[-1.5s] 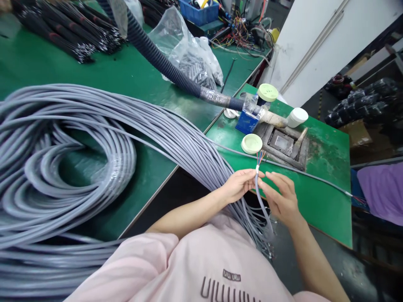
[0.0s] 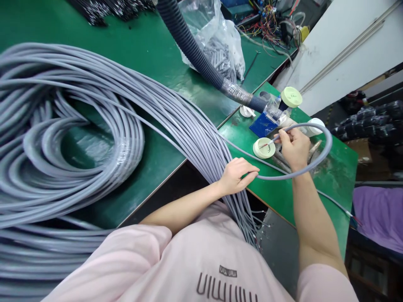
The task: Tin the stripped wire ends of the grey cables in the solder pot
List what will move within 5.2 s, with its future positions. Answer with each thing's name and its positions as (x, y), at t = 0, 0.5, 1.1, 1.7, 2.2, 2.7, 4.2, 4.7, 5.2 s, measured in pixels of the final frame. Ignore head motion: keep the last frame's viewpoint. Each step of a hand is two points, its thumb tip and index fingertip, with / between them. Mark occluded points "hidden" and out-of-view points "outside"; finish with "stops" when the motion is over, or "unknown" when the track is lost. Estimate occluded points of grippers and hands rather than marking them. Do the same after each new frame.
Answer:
grey cable with stripped wire ends: (329, 141) (357, 144) (331, 139) (332, 140) (317, 251) (291, 246) (281, 241) (277, 224) (276, 223)
left hand: (257, 174)/(260, 173) (254, 174)/(259, 167) (253, 174)/(258, 168) (253, 175)/(259, 171) (279, 196)/(279, 196) (288, 203)/(285, 207) (284, 202)/(278, 205) (274, 191)/(265, 187) (270, 189)/(265, 186)
right hand: (281, 131)/(279, 131) (305, 130)/(301, 130) (322, 138)/(318, 142) (321, 140)/(318, 143) (299, 218)/(307, 218) (279, 225)/(287, 225) (275, 214)/(266, 217) (270, 208)/(263, 214) (269, 206)/(262, 213)

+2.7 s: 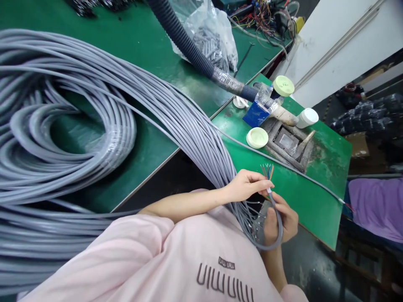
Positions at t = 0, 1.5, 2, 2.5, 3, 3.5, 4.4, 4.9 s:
grey cable with stripped wire ends: (279, 225) (271, 222) (267, 207) (267, 206) (266, 203) (264, 202) (270, 215) (269, 205)
left hand: (276, 184)/(274, 190) (272, 185)/(268, 189) (264, 175)/(257, 173) (260, 174)/(256, 172) (266, 174)/(261, 170) (263, 168)/(258, 171) (267, 188)/(264, 187) (268, 174)/(263, 176)
right hand: (270, 208)/(277, 206) (266, 198)/(257, 202) (261, 193)/(255, 200) (260, 191)/(254, 198) (259, 191)/(255, 200) (256, 191)/(255, 203) (269, 180)/(261, 195) (269, 176)/(268, 177)

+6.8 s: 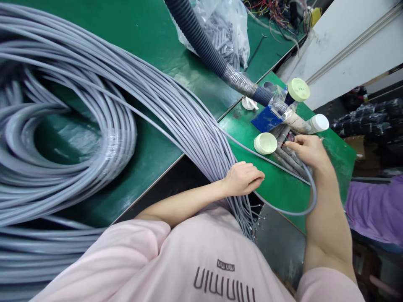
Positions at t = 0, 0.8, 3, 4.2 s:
grey cable with stripped wire ends: (314, 193) (316, 189) (267, 212) (268, 224)
left hand: (263, 179)/(263, 177) (252, 153)/(261, 133) (277, 216)/(286, 197) (271, 180)/(264, 175)
right hand: (286, 144)/(295, 150) (299, 150)/(304, 153) (257, 228)/(246, 221) (265, 200)/(254, 196)

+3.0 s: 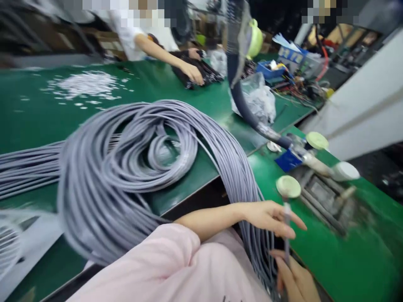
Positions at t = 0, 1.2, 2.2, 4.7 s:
grey cable with stripped wire ends: (287, 245) (288, 262) (280, 253) (319, 252)
left hand: (295, 242)/(307, 233) (291, 209)/(284, 205) (291, 207)/(286, 203) (283, 212)/(281, 209)
right hand: (276, 263)/(264, 256) (286, 234)/(274, 229) (277, 226)/(268, 225) (310, 198)/(314, 208)

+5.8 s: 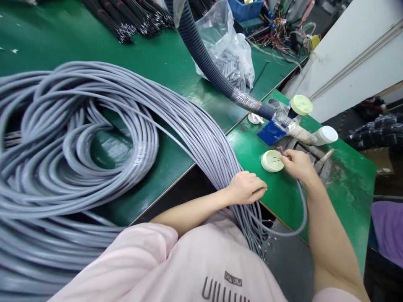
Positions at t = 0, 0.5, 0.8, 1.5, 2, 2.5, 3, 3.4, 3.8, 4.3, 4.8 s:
grey cable with stripped wire ends: (305, 210) (315, 207) (310, 206) (310, 206) (310, 206) (311, 227) (289, 226) (284, 231) (282, 233) (272, 252) (266, 245)
left hand: (266, 190)/(264, 188) (266, 190)/(264, 188) (266, 190)/(264, 188) (266, 190)/(264, 189) (265, 190)/(264, 188) (277, 189)/(274, 184) (296, 197)/(291, 190) (294, 205)/(294, 201) (287, 199)/(290, 202) (287, 226)/(286, 233) (278, 230)/(278, 241)
right hand: (282, 157)/(285, 163) (313, 160)/(316, 167) (312, 160)/(314, 166) (310, 161)/(311, 166) (310, 161)/(312, 166) (310, 180)/(309, 191) (291, 188)/(290, 199) (291, 207)/(296, 194) (286, 209)/(290, 197) (287, 208)/(280, 206) (291, 206)/(290, 216)

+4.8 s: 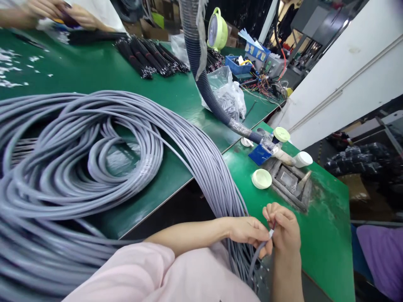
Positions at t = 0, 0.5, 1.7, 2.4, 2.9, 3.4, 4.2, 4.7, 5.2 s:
grey cable with stripped wire ends: (256, 254) (252, 244) (259, 230) (262, 222) (323, 219) (324, 199) (346, 194) (339, 187) (355, 218)
left hand: (267, 238)/(268, 253) (263, 219)/(261, 236) (265, 208)/(267, 218) (261, 191)/(266, 196) (257, 190)/(259, 188) (248, 183)/(250, 181) stops
right hand: (276, 214)/(276, 224) (282, 207)/(275, 207) unknown

